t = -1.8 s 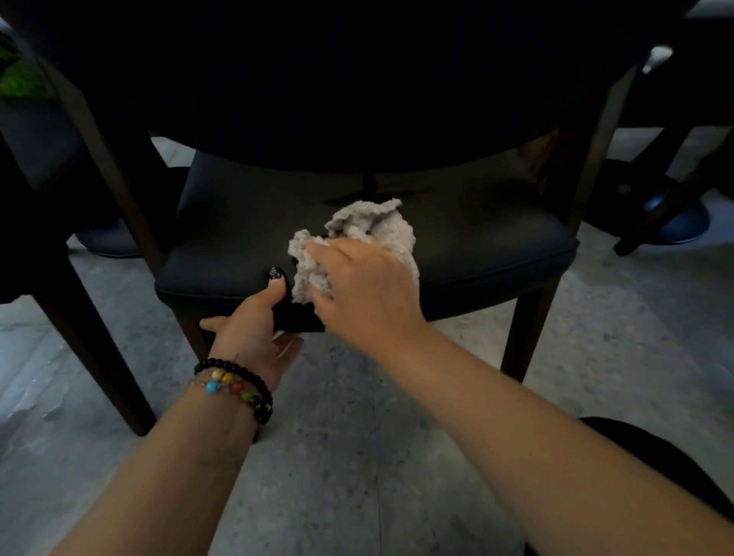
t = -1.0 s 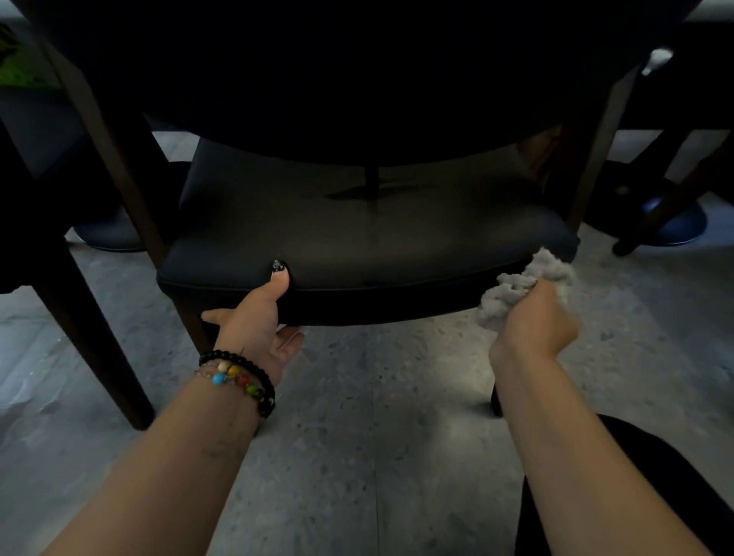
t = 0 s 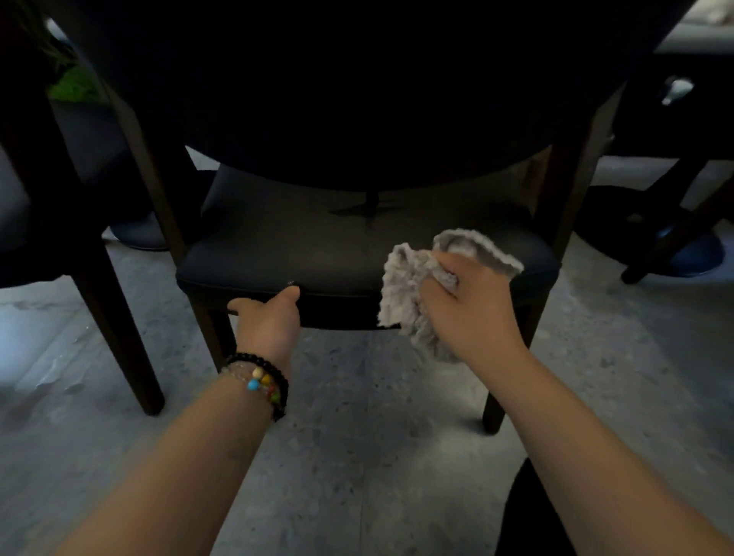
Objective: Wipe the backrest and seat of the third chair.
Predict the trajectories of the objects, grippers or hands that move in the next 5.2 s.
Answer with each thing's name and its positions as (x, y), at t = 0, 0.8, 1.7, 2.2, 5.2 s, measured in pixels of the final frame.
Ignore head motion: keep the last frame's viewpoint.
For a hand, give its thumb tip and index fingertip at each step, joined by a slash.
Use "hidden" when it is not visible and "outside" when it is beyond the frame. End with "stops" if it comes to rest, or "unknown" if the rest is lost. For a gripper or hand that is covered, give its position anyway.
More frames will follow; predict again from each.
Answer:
crumpled light gray cleaning cloth: (430, 287) hidden outside outside outside

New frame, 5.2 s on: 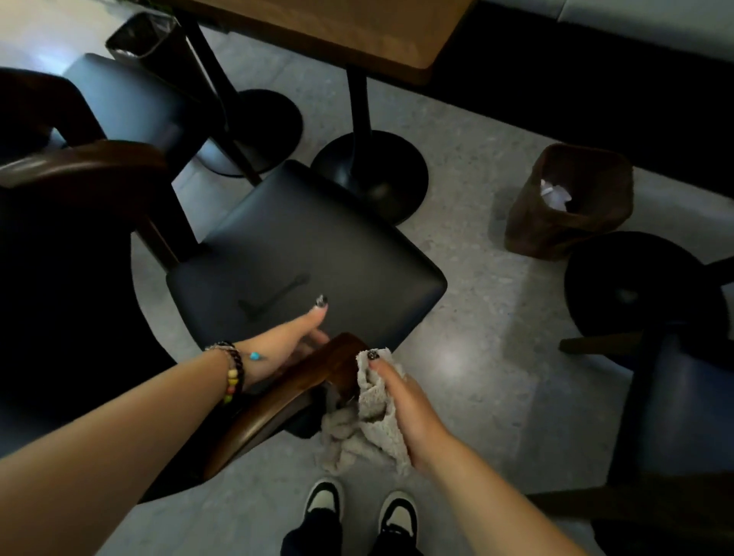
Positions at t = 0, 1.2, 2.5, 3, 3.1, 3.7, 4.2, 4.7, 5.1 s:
crumpled light gray cleaning cloth: (369, 415) (399, 182) (352, 247) (350, 246) (349, 246) (284, 269) (285, 301) (248, 302) (264, 323)
left hand: (325, 304)/(338, 344) (340, 200)/(297, 198) (367, 299)/(313, 316) (360, 288)/(326, 321) (355, 292)/(330, 326) (322, 317)/(297, 324) (316, 331)/(287, 340) (317, 322)/(287, 337) (321, 322)/(289, 340)
right hand: (367, 357)/(352, 365) (385, 155)/(388, 162) (345, 258)/(331, 240) (339, 256)/(327, 241) (336, 255)/(325, 240) (293, 284)/(264, 278) (292, 299)/(268, 310) (263, 300)/(243, 306) (275, 316)/(257, 330)

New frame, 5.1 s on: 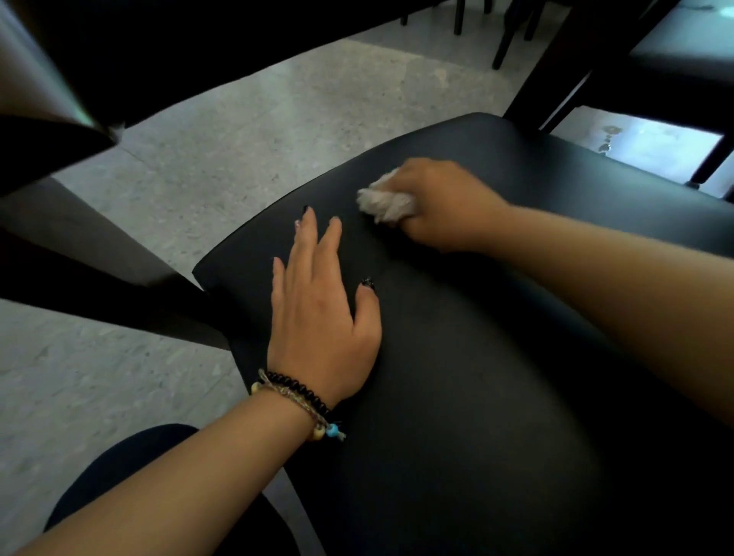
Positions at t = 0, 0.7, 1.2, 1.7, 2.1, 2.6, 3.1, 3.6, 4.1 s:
crumpled light gray cleaning cloth: (387, 199) (446, 148) (374, 181) (425, 170) (413, 219) (343, 292) (402, 302) (485, 235) (480, 202)
left hand: (368, 282)/(335, 215) (376, 283)/(337, 214) (373, 285)/(334, 212) (370, 274)/(334, 211) (316, 297)/(338, 269) (216, 315)/(247, 283) (250, 265)/(275, 237) (381, 200)/(373, 161) (417, 216)/(396, 163)
right hand: (398, 217)/(377, 192) (449, 160)/(448, 146) (388, 193)/(372, 179) (421, 150)/(438, 173) (389, 212)/(390, 182) (313, 268)/(324, 250) (385, 284)/(376, 252) (472, 213)/(469, 192) (472, 183)/(462, 167)

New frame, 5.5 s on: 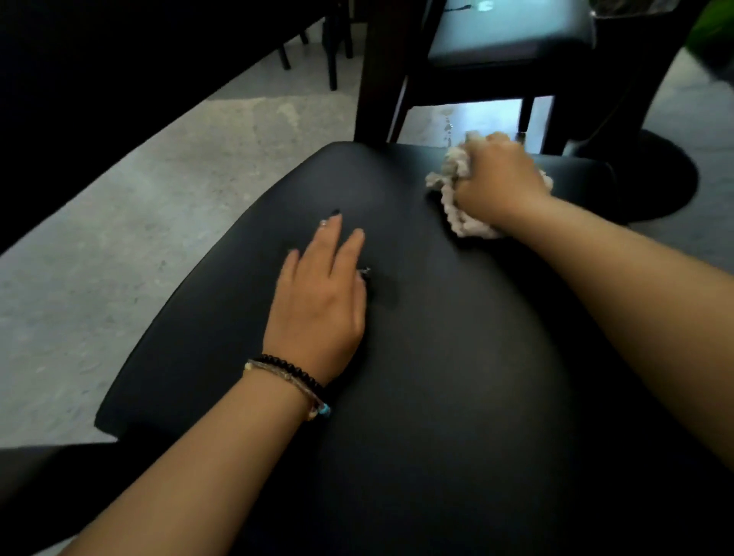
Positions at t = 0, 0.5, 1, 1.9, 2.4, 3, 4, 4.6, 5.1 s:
crumpled light gray cleaning cloth: (468, 190) (545, 187) (531, 316) (607, 391) (657, 281) (517, 338) outside (732, 347) (713, 378)
left hand: (358, 273)/(352, 225) (417, 336)/(420, 266) (426, 327)/(424, 267) (487, 498)/(494, 336) (594, 356)/(561, 266) (442, 287)/(449, 236) (618, 333)/(600, 270) (625, 341)/(604, 271) (615, 331)/(603, 269)
right hand: (464, 176)/(469, 153) (552, 174)/(557, 156) (520, 299)/(545, 245) (583, 378)/(642, 340) (662, 274)/(675, 266) (520, 325)/(516, 272) outside (701, 326)/(693, 327) (714, 361)/(702, 351)

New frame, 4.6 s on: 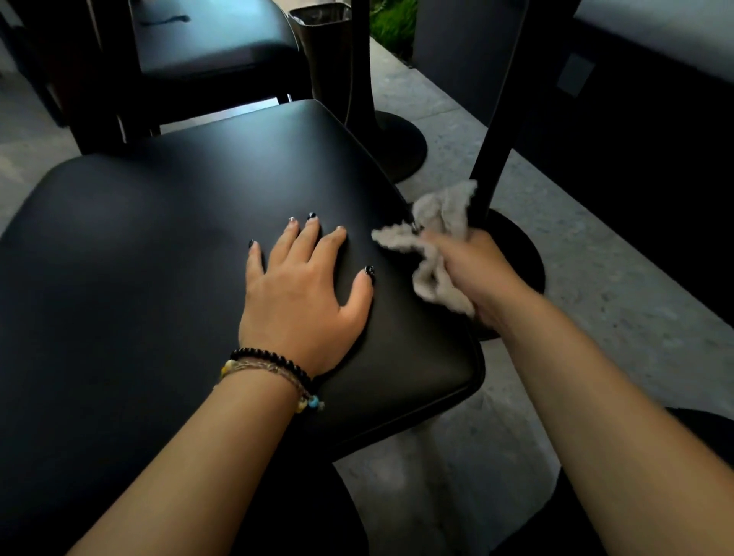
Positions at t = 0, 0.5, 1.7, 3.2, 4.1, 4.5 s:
crumpled light gray cleaning cloth: (436, 243) (433, 269) (353, 179) (399, 170) (351, 232) (347, 240)
left hand: (366, 269)/(342, 223) (361, 265)/(340, 222) (335, 252)/(283, 198) (332, 251)/(298, 210) (325, 251)/(296, 216) (323, 250)/(303, 216)
right hand: (417, 237)/(414, 240) (429, 257)/(422, 254) (348, 169)/(373, 136) (385, 167)/(380, 173) (348, 232)/(324, 200) (343, 251)/(321, 215)

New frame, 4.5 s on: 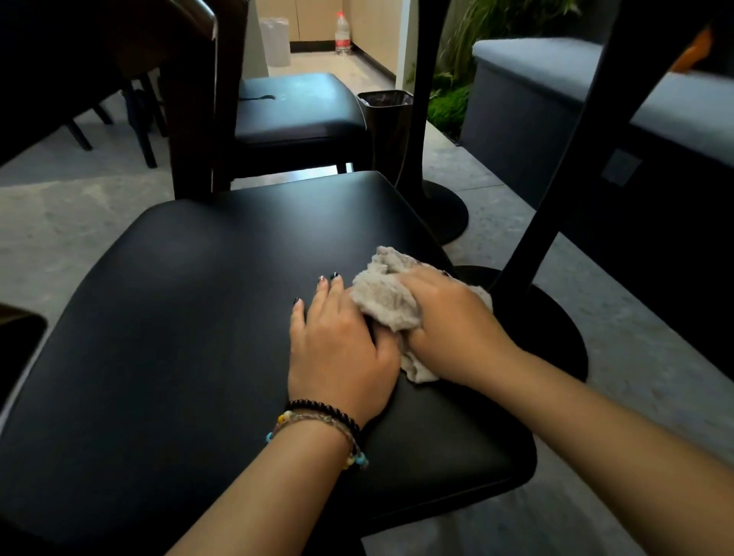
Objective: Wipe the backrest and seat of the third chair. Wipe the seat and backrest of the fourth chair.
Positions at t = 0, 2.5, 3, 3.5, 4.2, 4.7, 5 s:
crumpled light gray cleaning cloth: (399, 304) hidden hidden (391, 371) (403, 255) (228, 208) (223, 264)

